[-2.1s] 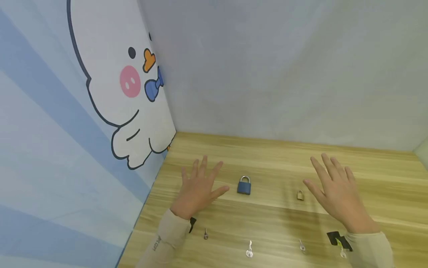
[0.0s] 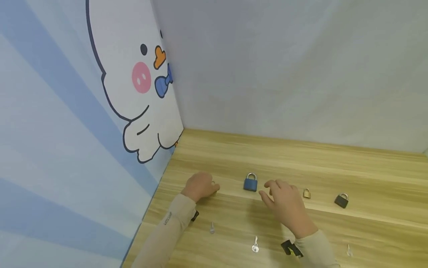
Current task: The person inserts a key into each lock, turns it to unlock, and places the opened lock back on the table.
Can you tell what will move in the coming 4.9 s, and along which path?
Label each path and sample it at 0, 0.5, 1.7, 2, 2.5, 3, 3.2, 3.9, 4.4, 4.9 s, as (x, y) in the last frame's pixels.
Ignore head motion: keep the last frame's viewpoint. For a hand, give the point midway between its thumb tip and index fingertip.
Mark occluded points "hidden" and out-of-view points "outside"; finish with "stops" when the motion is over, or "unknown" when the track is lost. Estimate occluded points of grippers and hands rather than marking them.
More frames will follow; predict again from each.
small dark silver key: (212, 229) (212, 229) (211, 226) (214, 222) (218, 207) (218, 199) (217, 199) (218, 198) (217, 196) hidden
right hand: (258, 186) (219, 213) (212, 224) (213, 220) (216, 206) (218, 198) (217, 197) (217, 194) (216, 193) (214, 194)

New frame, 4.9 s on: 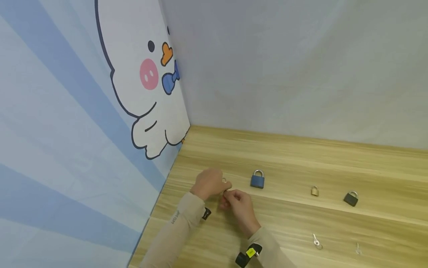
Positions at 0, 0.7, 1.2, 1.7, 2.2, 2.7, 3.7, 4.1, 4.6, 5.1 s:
larger brass padlock: (224, 182) (224, 181) (222, 182) (225, 184) (225, 186) (224, 187) (225, 188) (222, 185) (221, 188) (221, 193)
left hand: (220, 182) (220, 182) (217, 184) (220, 184) (222, 184) (221, 186) (219, 186) (216, 184) (216, 188) (216, 191)
right hand: (220, 191) (220, 191) (225, 191) (236, 187) (237, 180) (232, 186) (236, 188) (241, 188) (247, 188) (253, 186)

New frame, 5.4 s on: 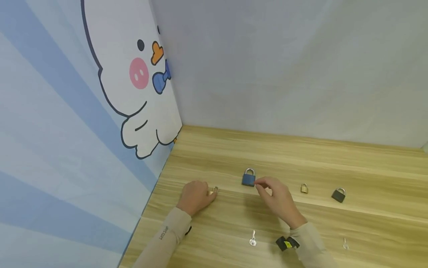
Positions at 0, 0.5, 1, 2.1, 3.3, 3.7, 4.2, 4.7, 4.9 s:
large round-headed silver key: (253, 240) (253, 240) (253, 240) (253, 240) (253, 238) (251, 237) (248, 233) (245, 210) (244, 203)
left hand: (208, 191) (208, 190) (226, 181) (247, 179) (245, 180) (245, 181) (243, 180) stops
right hand: (251, 182) (261, 185) (266, 189) (268, 195) (251, 237) (250, 237) (245, 231) (242, 206) (242, 199)

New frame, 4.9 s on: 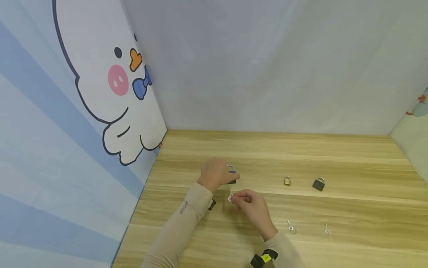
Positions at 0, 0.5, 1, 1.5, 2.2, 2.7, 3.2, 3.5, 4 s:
large round-headed silver key: (231, 197) (229, 189) (228, 188) (228, 186) hidden hidden hidden (225, 187) (225, 187)
right hand: (229, 194) (228, 186) (227, 185) (226, 182) (225, 183) (224, 183) (223, 183) (222, 185) (238, 183)

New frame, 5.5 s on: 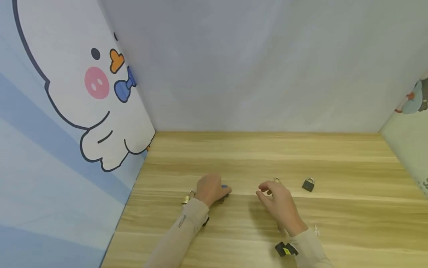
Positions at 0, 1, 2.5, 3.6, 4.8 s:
small brass padlock: (277, 181) (277, 181) hidden (267, 180) (266, 182)
small silver key with ring: (280, 231) (280, 231) (280, 231) (275, 225) (266, 195)
left hand: (219, 186) (248, 181) (269, 179) (262, 181) (259, 183)
right hand: (253, 187) (281, 198) (282, 215) (270, 222) (262, 193)

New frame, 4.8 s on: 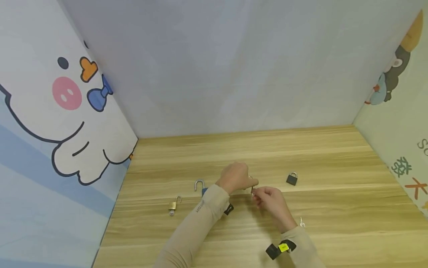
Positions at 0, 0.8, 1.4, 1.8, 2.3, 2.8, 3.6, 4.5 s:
small brass padlock: (251, 179) (248, 178) (246, 178) (246, 177) (244, 179) (245, 185) (246, 189) hidden
small silver key with ring: (252, 191) (249, 190) (244, 190) (243, 189) (245, 190) (245, 195) (245, 198) hidden
left hand: (244, 180) (241, 179) (241, 179) (240, 179) (239, 182) (239, 185) (240, 186) (263, 180)
right hand: (248, 189) (244, 187) (242, 186) (241, 186) (253, 191) (257, 192) (268, 197) (297, 201)

